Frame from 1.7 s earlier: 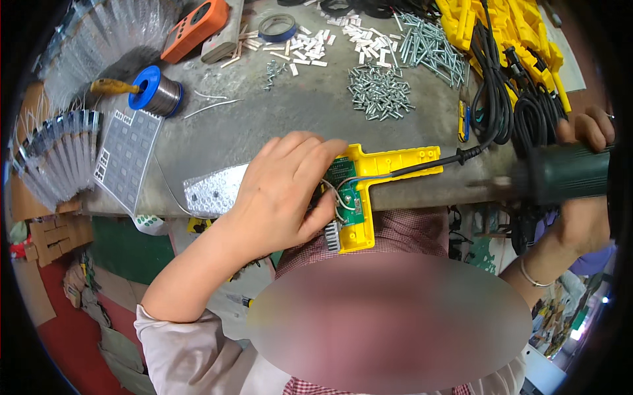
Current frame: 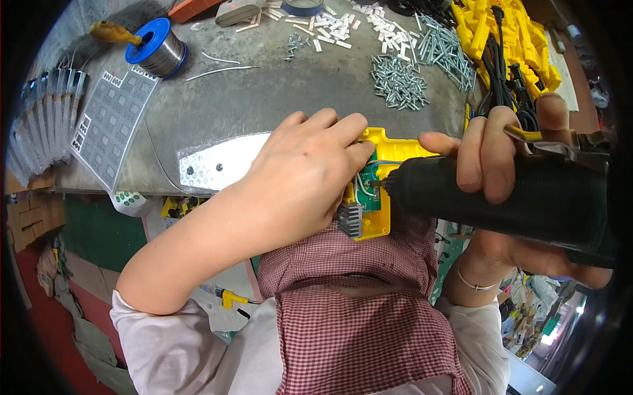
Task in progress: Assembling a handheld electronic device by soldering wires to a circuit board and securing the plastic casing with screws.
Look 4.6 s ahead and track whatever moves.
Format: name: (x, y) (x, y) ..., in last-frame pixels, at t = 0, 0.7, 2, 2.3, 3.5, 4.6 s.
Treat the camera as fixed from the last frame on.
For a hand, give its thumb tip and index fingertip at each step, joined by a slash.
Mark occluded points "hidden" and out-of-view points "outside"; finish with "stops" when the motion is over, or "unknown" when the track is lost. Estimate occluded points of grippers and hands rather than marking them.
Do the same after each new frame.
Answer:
yellow handheld device with metal heating plate: (368, 178) (372, 172) (327, 154) (331, 154) (312, 145) (307, 137)
dark green electric screwdriver: (500, 193) (494, 238) (563, 140) stops
bundled black power cord with plug: (497, 74) (497, 74) (497, 74) (497, 74) (499, 89) (505, 93)
left hand: (331, 184)/(368, 148) (332, 181)/(365, 149) (284, 139)/(286, 128) (287, 141)/(290, 128) (246, 175)/(261, 154) (341, 210)/(336, 177)
right hand: (560, 268)/(548, 88) (581, 291)/(515, 61) (456, 146)/(457, 121) (433, 154)/(433, 127) (444, 164)/(448, 151) (365, 154)/(357, 137)

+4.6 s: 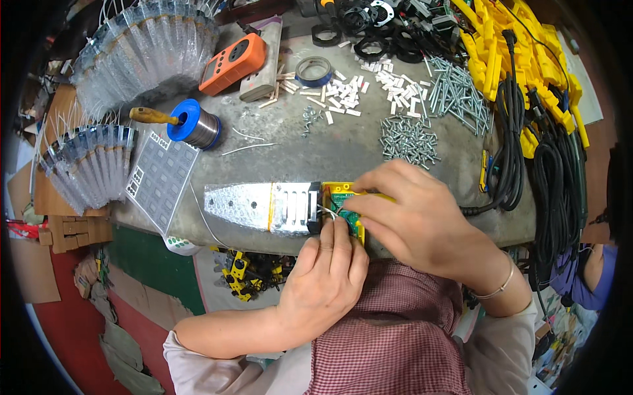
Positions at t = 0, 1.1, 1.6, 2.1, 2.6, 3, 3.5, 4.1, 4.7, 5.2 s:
yellow handheld device with metal heating plate: (321, 207) (320, 207) (320, 209) (331, 203) (339, 220) (288, 229) (236, 205) (202, 218) stops
bundled black power cord with plug: (509, 138) (509, 138) (509, 138) (509, 138) (502, 134) (525, 142) (339, 24) (348, 29) (287, 13) (322, 28)
sheet of grey panel labels: (160, 178) (160, 178) (160, 178) (160, 178) (160, 178) (160, 178) (160, 178) (183, 177) (183, 184) (172, 203)
left hand: (353, 266)/(348, 239) (350, 266)/(351, 240) (346, 263)/(346, 240) (348, 263)/(352, 235) (279, 263)/(271, 227) (287, 222)/(283, 189) (243, 207)/(240, 204) (138, 174)/(138, 162) (135, 172)/(131, 168) (136, 175)/(142, 166)
right hand: (369, 223)/(362, 208) (347, 219)/(337, 206) (355, 207)/(342, 193) (344, 218)/(336, 201) (510, 44)/(520, 49) (544, 53)/(543, 50) (255, 13)/(272, 3) (258, 41)/(257, 33) (199, 59)/(192, 48) (141, 170)/(160, 169)

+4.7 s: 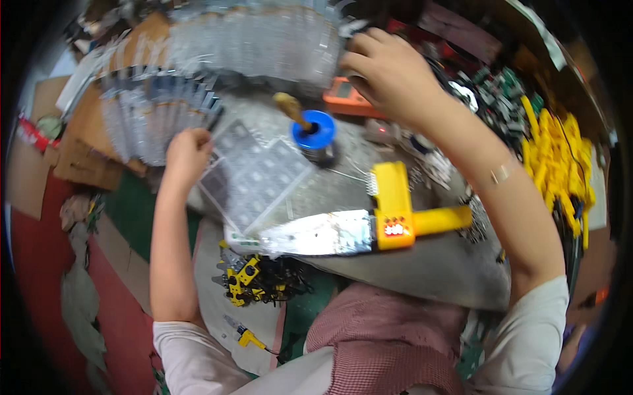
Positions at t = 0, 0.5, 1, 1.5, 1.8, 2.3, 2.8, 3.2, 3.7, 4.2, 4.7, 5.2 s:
yellow handheld device with metal heating plate: (374, 229) (374, 229) (374, 229) (374, 229) (374, 229) (374, 229) (374, 229) (374, 229) (374, 229) (375, 212) (383, 218) (387, 218)
bundled black power cord with plug: (440, 89) (454, 113) stops
sheet of grey panel labels: (252, 178) (260, 198) (266, 191) (251, 170) stops
grey display label sticker: hidden (257, 164) (275, 157) (318, 191) (361, 216) (397, 228) (394, 225) (395, 225) (395, 225) (395, 225) stops
left hand: (208, 144)/(206, 138) (250, 156)/(256, 149) (250, 152)/(255, 147) (324, 199)/(321, 179) (353, 231)/(357, 209) (368, 250)/(377, 239) (367, 256)/(385, 240) (365, 261)/(386, 241) (368, 263)/(390, 240) (363, 261)/(385, 240) (357, 242)/(373, 228) (370, 250)/(389, 223)
right hand: (354, 81)/(353, 68) (260, 155)/(272, 162) (288, 164)/(290, 172) (327, 202)/(337, 203) (382, 210)/(389, 204) (419, 224)/(417, 233) (417, 226)/(417, 236) (418, 228)/(417, 240) (415, 231)/(425, 238) (410, 219)/(425, 220) (404, 220)/(423, 218) (404, 214)/(419, 219)

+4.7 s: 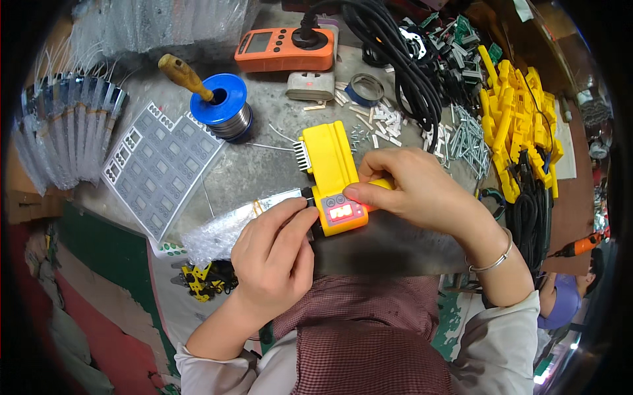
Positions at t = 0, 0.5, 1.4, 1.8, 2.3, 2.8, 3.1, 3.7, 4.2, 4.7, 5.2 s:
yellow handheld device with metal heating plate: (318, 205) (316, 198) (313, 208) (313, 208) (318, 208) (321, 203) (333, 195) (313, 217) stops
white strip of green dot stickers: (168, 248) (168, 248) (168, 248) (168, 248) (168, 248) (176, 243) (180, 241) (167, 253) stops
left hand: (294, 231)/(310, 212) (313, 236)/(329, 202) (249, 264)/(261, 245) (183, 287)/(184, 272) (163, 282)/(160, 270) (170, 264)/(157, 245) (187, 259)/(168, 238) (184, 253)/(182, 244) (178, 260)/(177, 256) (278, 263)/(239, 217) (308, 256)/(263, 194)
right hand: (349, 194)/(372, 185) (348, 187)/(367, 186) (337, 200)/(372, 187) (336, 198)/(374, 186) (348, 191)/(375, 190) (351, 184)/(377, 188) (370, 155)/(379, 154) (185, 252)/(178, 240) (180, 257)/(176, 248) (380, 141)/(382, 142) (373, 180)/(367, 174)

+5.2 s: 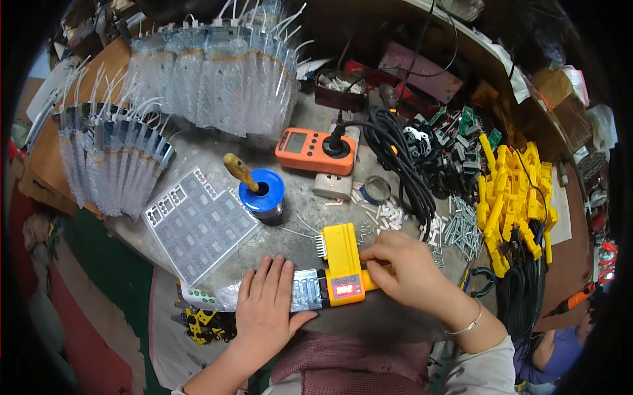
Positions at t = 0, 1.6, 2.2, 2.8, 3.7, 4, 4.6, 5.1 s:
yellow handheld device with metal heating plate: (324, 286) (326, 288) (325, 284) (330, 276) (330, 282) (322, 284) (367, 318) (371, 319)
bundled black power cord with plug: (404, 163) (398, 173) (399, 175) (400, 176) (408, 165) (523, 171) (500, 291) (508, 295)
left hand: (315, 316)/(286, 265) (315, 310)/(292, 268) (312, 308)/(292, 262) (326, 308)/(342, 272) (333, 302)/(323, 260) (295, 306)/(306, 261) (326, 328)/(344, 315) (361, 359)/(377, 342)
right hand: (373, 263)/(369, 257) (336, 136)/(332, 130) (324, 136)/(328, 126) (324, 136)/(328, 126) (349, 130)/(348, 122) (505, 91)/(507, 89) (537, 215)/(541, 208) (398, 325)/(394, 315)

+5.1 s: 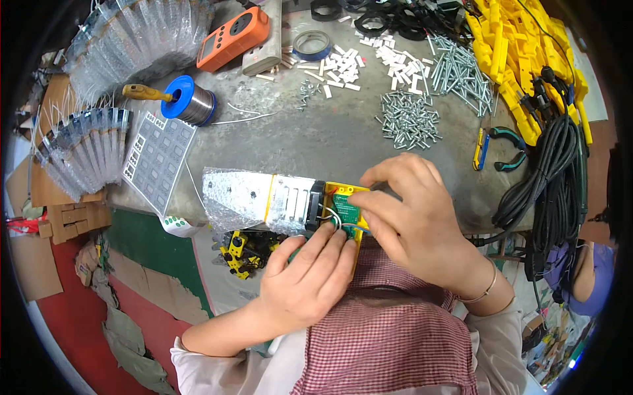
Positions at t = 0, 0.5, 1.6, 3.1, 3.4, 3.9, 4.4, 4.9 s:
yellow handheld device with metal heating plate: (321, 209) (315, 183) (320, 180) (324, 188) (322, 181) (331, 186) (331, 171) (316, 175)
bundled black power cord with plug: (542, 170) (549, 153) (544, 150) (537, 156) stops
yellow plastic casing cover: hidden hidden hidden (513, 197) (417, 191) (378, 205) (373, 183) (358, 191)
left hand: (341, 268)/(350, 243) (349, 236)/(352, 199) (355, 228)/(395, 186) (379, 227)/(404, 186) (366, 251)/(376, 213) (326, 258)/(326, 221) (334, 243)/(334, 203) (292, 241)/(290, 194)
right hand: (376, 217)/(362, 202) (475, 227)/(474, 203) (457, 196)/(450, 181) (460, 156)/(466, 159) (391, 179)/(407, 147) (399, 200)/(385, 166) (351, 248)/(339, 233) (353, 246)/(318, 193)

